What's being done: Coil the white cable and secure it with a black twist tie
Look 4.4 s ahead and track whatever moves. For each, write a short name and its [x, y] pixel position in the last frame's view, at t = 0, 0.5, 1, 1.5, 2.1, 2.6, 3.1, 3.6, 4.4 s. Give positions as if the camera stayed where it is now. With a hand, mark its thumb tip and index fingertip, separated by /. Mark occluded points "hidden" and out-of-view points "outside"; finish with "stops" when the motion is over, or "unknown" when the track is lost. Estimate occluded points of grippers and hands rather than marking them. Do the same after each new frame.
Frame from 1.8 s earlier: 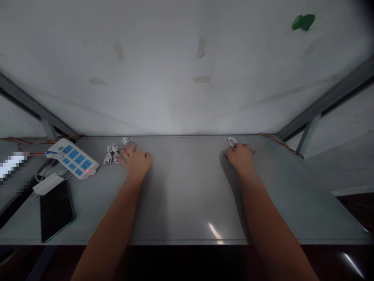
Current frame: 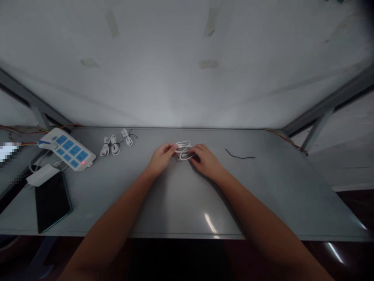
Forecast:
white USB cable: [183, 151] [180, 152] [183, 150] [185, 153] [185, 158] [181, 150] [178, 146] [176, 145] [182, 161]
left hand: [178, 144]/[178, 149] [171, 142]/[172, 144] [175, 146]/[176, 145] [178, 149]/[180, 146] [181, 151]/[179, 148] [172, 144]/[170, 144] [169, 144]/[167, 139] [165, 140]/[163, 138] [178, 147]/[175, 153]
right hand: [191, 158]/[188, 155] [189, 156]/[189, 162] [195, 147]/[191, 151] [189, 158]/[189, 153] [187, 154]/[194, 159] [197, 145]/[200, 152] [193, 151]/[194, 149] [211, 140]/[210, 136] [192, 148]/[187, 155]

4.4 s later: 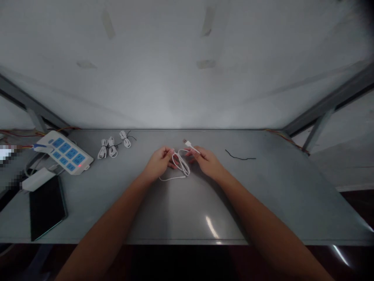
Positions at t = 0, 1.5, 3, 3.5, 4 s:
white USB cable: [181, 163] [190, 142] [205, 177] [189, 157] [184, 153]
left hand: [177, 149]/[174, 155] [171, 154]/[168, 150] [105, 135]/[105, 135] [167, 147]/[164, 148] [170, 148]/[167, 149]
right hand: [191, 150]/[186, 156] [213, 137]/[208, 144] unknown

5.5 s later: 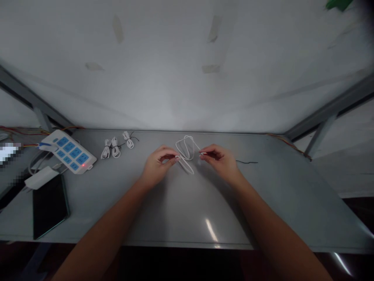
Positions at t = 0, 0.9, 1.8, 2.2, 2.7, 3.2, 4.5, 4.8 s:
white USB cable: [186, 152] [191, 151] [189, 155] [186, 161] [187, 161] [188, 163] [164, 166] [170, 164]
left hand: [180, 158]/[180, 156] [178, 171]/[184, 156] [176, 161]/[173, 163] [176, 195]/[172, 177] [173, 176]/[173, 179] [176, 182]/[176, 182] [160, 141]/[156, 146] [167, 143]/[167, 149]
right hand: [200, 156]/[201, 153] [214, 142]/[218, 146] [213, 142]/[217, 146] [213, 141]/[217, 146] [213, 141]/[217, 146] [213, 142]/[217, 146] [201, 164]/[205, 164] [211, 153]/[215, 151]

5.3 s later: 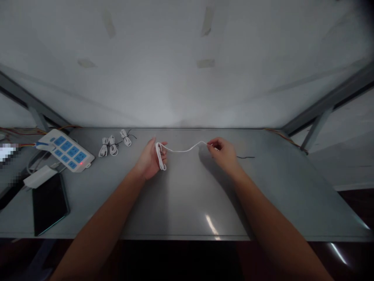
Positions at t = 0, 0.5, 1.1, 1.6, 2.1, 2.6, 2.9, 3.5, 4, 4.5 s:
white USB cable: [164, 155] [163, 159] [166, 156] [180, 159] [184, 165] [188, 156] [183, 151] [178, 149] [183, 152] [184, 154]
black twist tie: [241, 158] [241, 158] [241, 158] [241, 158] [241, 158] [241, 158] [241, 158] [208, 150] [187, 157] [179, 151]
left hand: [157, 135]/[167, 144] [164, 140]/[164, 149] [169, 142]/[173, 150] [185, 156]/[188, 154] [182, 154]/[187, 163] [182, 158]/[184, 164] [179, 151]/[176, 162] [175, 146]/[179, 155] [181, 152]/[183, 161] [181, 153]/[180, 165]
right hand: [207, 145]/[208, 146] [198, 176]/[196, 175] [195, 153]/[197, 158] [180, 170]/[185, 174] [179, 173]/[181, 167] [187, 156]/[192, 155] [221, 155]/[223, 146] [204, 161]/[204, 159] [187, 159]/[184, 162] [184, 163]/[182, 166]

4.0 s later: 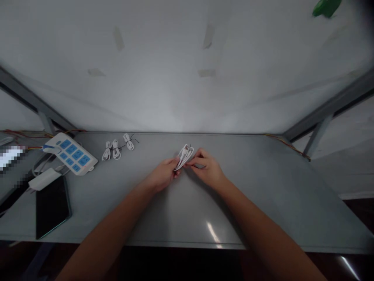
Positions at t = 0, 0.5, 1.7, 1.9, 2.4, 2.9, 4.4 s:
white USB cable: [184, 157] [186, 158] [182, 159] [182, 160] [182, 164] [181, 164] [184, 165]
black twist tie: [189, 163] [182, 156] [187, 156] [185, 157] [180, 157] [178, 158] [184, 164]
left hand: [182, 157]/[185, 165] [183, 158]/[181, 170] [181, 162]/[184, 160] [183, 164]/[184, 163] [183, 160]/[178, 162] [179, 160]/[178, 157] [185, 160]/[181, 164]

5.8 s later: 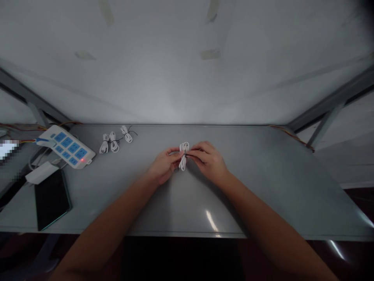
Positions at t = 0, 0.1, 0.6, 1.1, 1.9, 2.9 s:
left hand: [184, 152]/[181, 150] [184, 152]/[182, 151] [187, 157]/[186, 143] [182, 153]/[188, 165] [184, 159]/[190, 166] [183, 151]/[182, 145]
right hand: [190, 155]/[184, 155] [191, 155]/[184, 155] [190, 157]/[189, 159] [194, 153]/[194, 156] [192, 154]/[195, 156] [191, 151]/[189, 150]

